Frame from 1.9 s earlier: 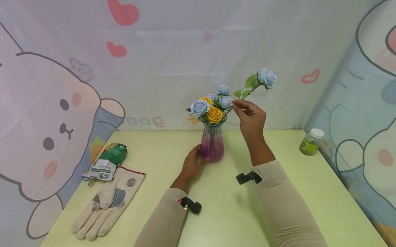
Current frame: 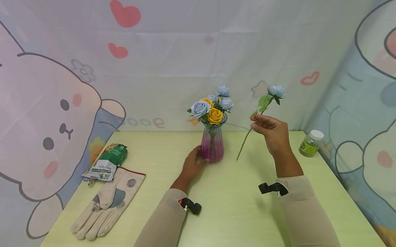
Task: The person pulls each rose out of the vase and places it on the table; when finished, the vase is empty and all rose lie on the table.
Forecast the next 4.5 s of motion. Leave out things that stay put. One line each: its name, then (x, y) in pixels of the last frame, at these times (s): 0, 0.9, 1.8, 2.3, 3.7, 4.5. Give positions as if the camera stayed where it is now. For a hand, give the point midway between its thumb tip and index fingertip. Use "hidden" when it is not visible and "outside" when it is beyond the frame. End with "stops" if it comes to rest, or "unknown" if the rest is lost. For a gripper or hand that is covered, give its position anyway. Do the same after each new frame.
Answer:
light blue rose: (277, 91) (251, 122) (232, 133) (230, 138) (225, 139) (225, 139)
right hand: (248, 120) (235, 145) (229, 153) (230, 155) (226, 119) (221, 114)

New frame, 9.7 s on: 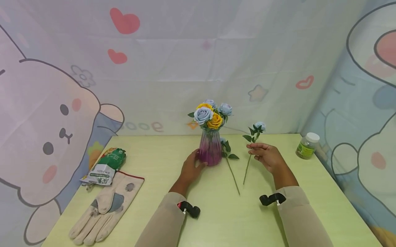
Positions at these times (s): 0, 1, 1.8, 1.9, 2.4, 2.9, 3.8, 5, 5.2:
light blue rose: (260, 127) (247, 139) (243, 143) (243, 143) (244, 142) (244, 142) hidden hidden hidden
right hand: (245, 146) (239, 156) (238, 158) (239, 158) (240, 157) (241, 151) (226, 132) (220, 119) (220, 118)

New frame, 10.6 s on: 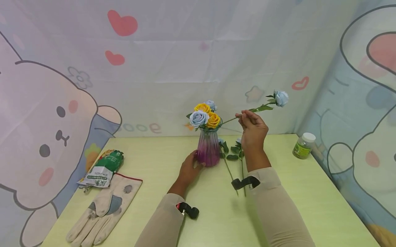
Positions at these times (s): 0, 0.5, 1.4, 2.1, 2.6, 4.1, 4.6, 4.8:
light blue rose: (281, 99) (291, 109) (276, 119) (266, 127) (260, 133) (255, 143) stops
right hand: (240, 112) (253, 116) (250, 133) (249, 147) (249, 154) (252, 160) (253, 154) (251, 150)

